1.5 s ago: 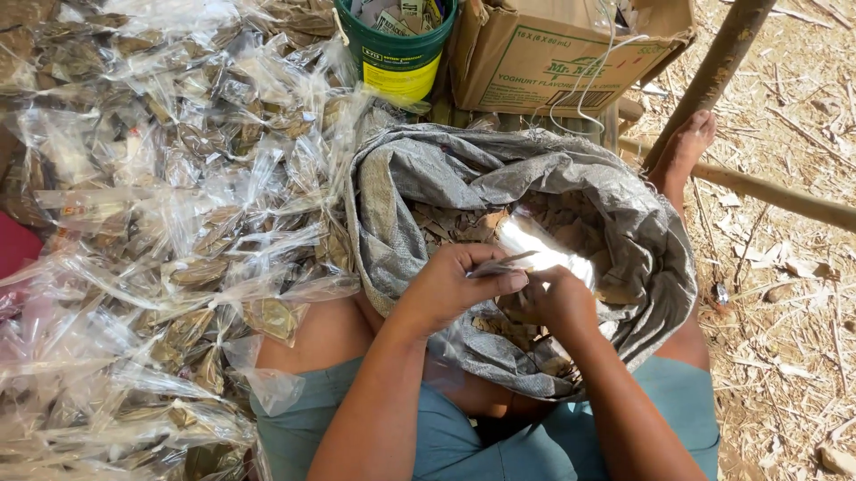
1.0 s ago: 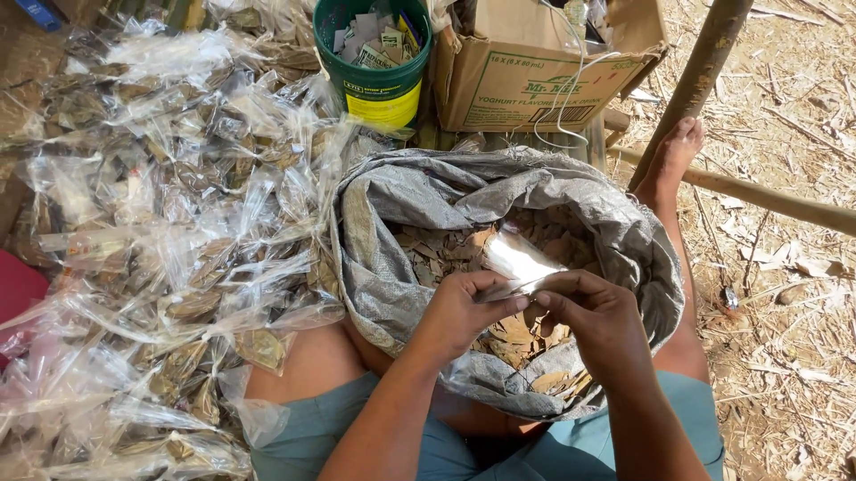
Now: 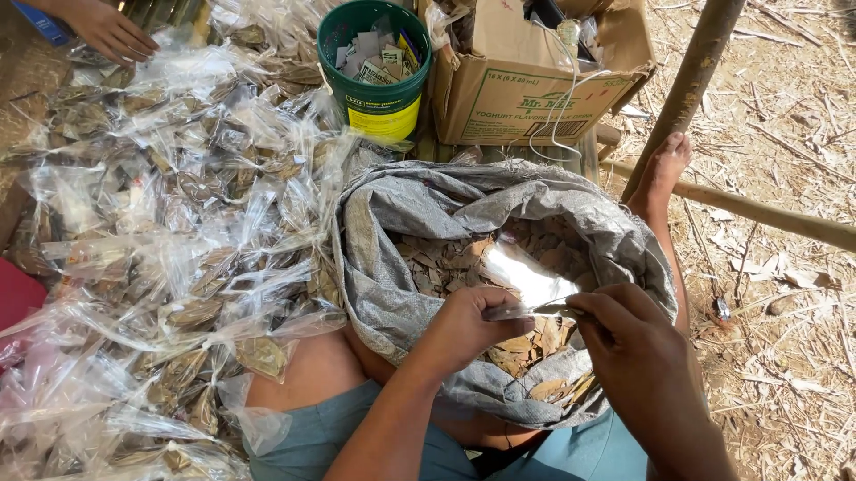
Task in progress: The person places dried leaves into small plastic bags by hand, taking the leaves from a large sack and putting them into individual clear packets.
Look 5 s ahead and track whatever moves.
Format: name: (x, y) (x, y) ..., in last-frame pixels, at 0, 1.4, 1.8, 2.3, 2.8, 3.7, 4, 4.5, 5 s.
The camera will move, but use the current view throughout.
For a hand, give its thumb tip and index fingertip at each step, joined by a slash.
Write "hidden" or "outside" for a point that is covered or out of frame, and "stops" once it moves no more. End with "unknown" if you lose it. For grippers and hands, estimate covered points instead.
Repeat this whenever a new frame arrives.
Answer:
small clear plastic bag: (511, 311) (521, 340) (520, 341) (524, 341) (511, 355) (497, 293) (500, 297) (498, 291) (518, 323)
bunch of dried leaves: (555, 310) (563, 336) (536, 335) (529, 340) hidden hidden hidden hidden hidden
dried leaf: hidden hidden hidden hidden hidden hidden hidden (545, 309) (578, 315)
left hand: (537, 324)/(515, 333) (546, 368)/(541, 369) (541, 380)/(547, 368) (544, 363)/(527, 377) (528, 387)/(532, 369) (529, 311)/(518, 318) (521, 312)/(509, 312) (531, 311)/(522, 307) (542, 358)/(546, 346)
right hand: (575, 321)/(569, 301) (613, 327)/(599, 322) (568, 339)/(558, 321) (578, 306)/(574, 282) (536, 359)/(553, 357) (524, 341)/(520, 339) (527, 322)/(523, 314) (594, 287)/(576, 296) (617, 320)/(618, 304)

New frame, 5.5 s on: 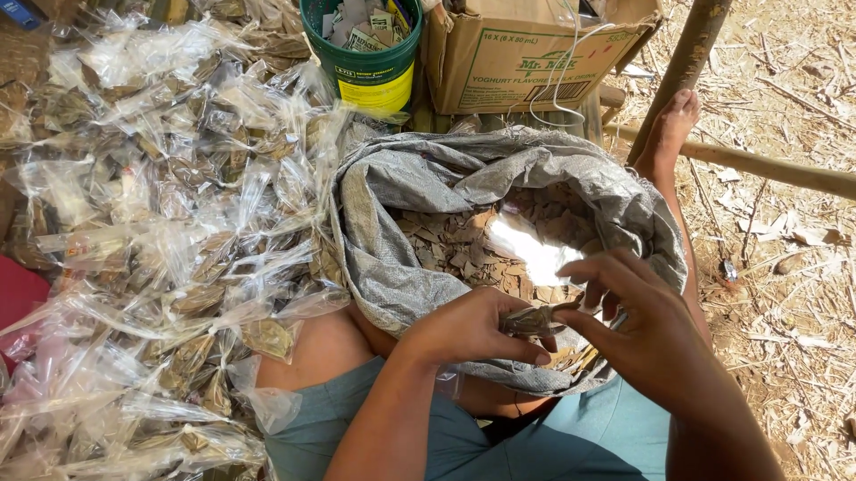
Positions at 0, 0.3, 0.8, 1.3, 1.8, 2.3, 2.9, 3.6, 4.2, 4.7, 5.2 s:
small clear plastic bag: (526, 322) (531, 318) (559, 294) (549, 296) (555, 304) (589, 260) (538, 314) (482, 290) (503, 245) (523, 288) (570, 286)
left hand: (546, 362)/(550, 348) (543, 345)/(548, 337) (557, 311)/(561, 324) (558, 307)/(553, 336) (562, 329)/(570, 337) (522, 313)/(513, 273) (551, 320)/(543, 325) (520, 243)/(547, 229) (528, 287)/(543, 301) (519, 263)/(530, 262) (562, 301)/(559, 295)
right hand: (562, 316)/(558, 287) (553, 315)/(573, 318) (592, 281)/(602, 297) (584, 281)/(582, 289) (586, 302)/(578, 287) (640, 278)/(629, 266) (554, 328)/(544, 315) (511, 295)/(508, 279) (527, 298)/(509, 272) (520, 283)/(518, 296) (573, 283)/(560, 276)

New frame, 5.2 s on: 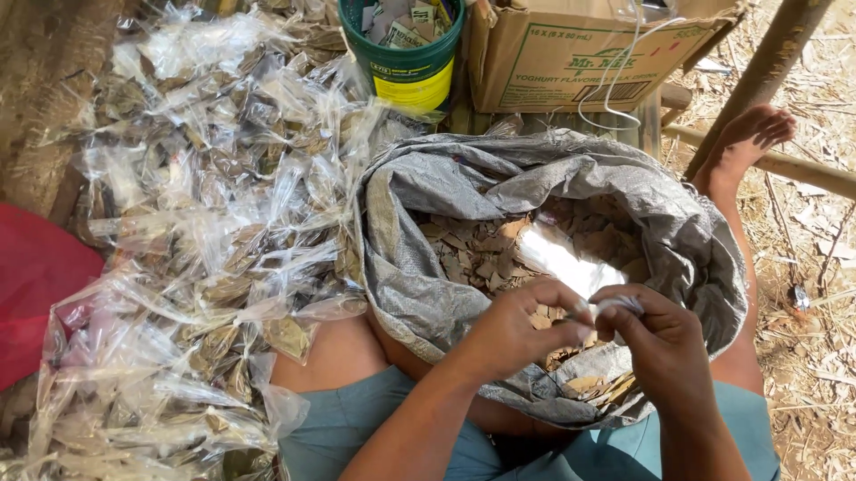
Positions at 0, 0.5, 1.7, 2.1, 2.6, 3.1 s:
small clear plastic bag: (597, 313) (546, 328) (574, 296) (474, 202) (358, 314) hidden
small clear plastic bag: hidden hidden hidden hidden (619, 233) (606, 250)
left hand: (585, 330)/(581, 324) (565, 300)/(570, 290) (559, 297)/(569, 315) (394, 245)/(458, 253) (510, 255)/(514, 230) (423, 234)/(443, 236)
right hand: (601, 308)/(587, 299) (577, 313)/(576, 309) (599, 278)/(591, 296) (576, 261)/(590, 250) (605, 258)/(600, 267) (594, 291)/(571, 298)

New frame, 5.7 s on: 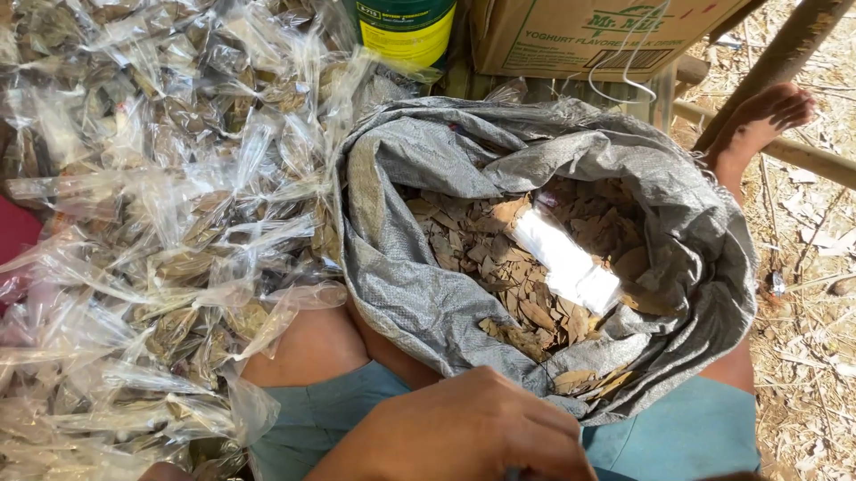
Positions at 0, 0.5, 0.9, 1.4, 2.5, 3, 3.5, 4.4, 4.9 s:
small clear plastic bag: hidden (519, 424) (517, 345) (506, 268) (524, 263) (531, 267) (542, 303) (558, 331) (550, 340)
bunch of dried leaves: hidden hidden (496, 222) (558, 264) (578, 282) (608, 276) (696, 320) (584, 341) (557, 340)
left hand: outside (543, 445)/(557, 435) (536, 351)/(540, 341) (535, 284)/(532, 268) (547, 291)/(539, 278) (552, 300)/(539, 266) (570, 332)/(561, 318) (573, 380)/(582, 360) (573, 372)/(580, 353)

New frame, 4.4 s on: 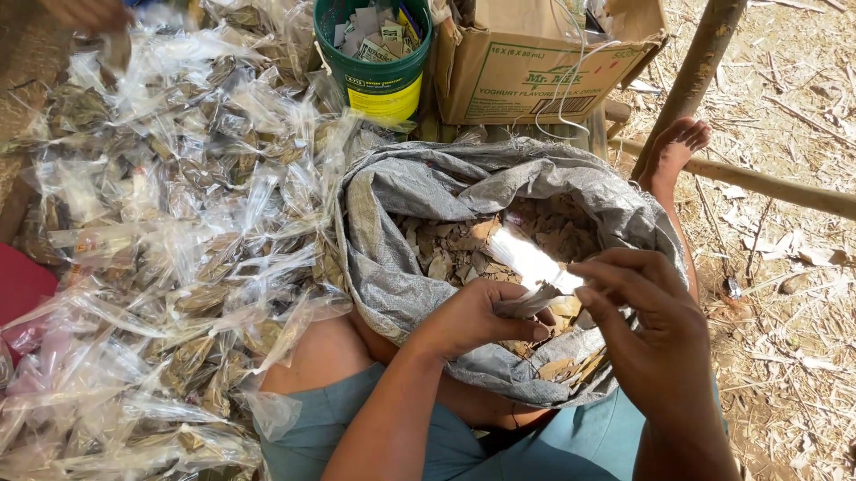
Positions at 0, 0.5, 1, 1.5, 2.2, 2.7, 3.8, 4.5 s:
small clear plastic bag: (530, 301) (523, 302) (542, 290) (555, 291) (549, 298) (540, 306) (531, 305) (434, 272)
bunch of dried leaves: (546, 293) (528, 301) (547, 290) (561, 291) (555, 299) (540, 306) hidden hidden
left hand: (546, 336)/(552, 323) (544, 327)/(549, 314) (559, 320)/(568, 268) (557, 308)/(567, 312) (557, 314)/(562, 334) (557, 325)/(566, 314) (517, 307)/(520, 335) (462, 238)/(486, 288)
right hand: (575, 298)/(569, 270) (555, 298)/(556, 294) (571, 302)/(559, 292) (591, 292)/(587, 269) (581, 308)/(578, 296) (561, 303)/(563, 292) (556, 317)/(563, 314) (502, 301)/(497, 302)

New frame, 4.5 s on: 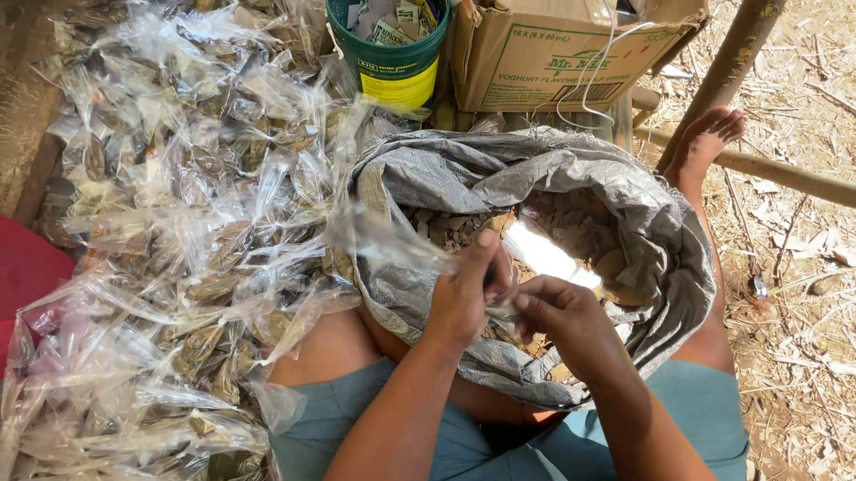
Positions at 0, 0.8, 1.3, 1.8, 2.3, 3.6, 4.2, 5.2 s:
small clear plastic bag: (448, 267) (528, 284) (528, 300) (528, 315) (566, 284) hidden hidden hidden
small clear plastic bag: hidden hidden hidden hidden hidden (569, 318) (584, 357) (454, 265)
left hand: (480, 234)/(503, 288) (527, 275)/(532, 262) (539, 286)/(539, 274) (545, 290)/(549, 288) (562, 284)/(551, 308) (578, 315)/(573, 323) (595, 356)/(592, 350) (477, 254)/(474, 246)
right hand: (519, 299)/(513, 299) (535, 297)/(526, 308) (550, 293)/(544, 297) (558, 298)/(553, 303) (594, 255)/(597, 265) (576, 282)/(597, 312) (599, 372)/(598, 358) (562, 197)/(568, 195)

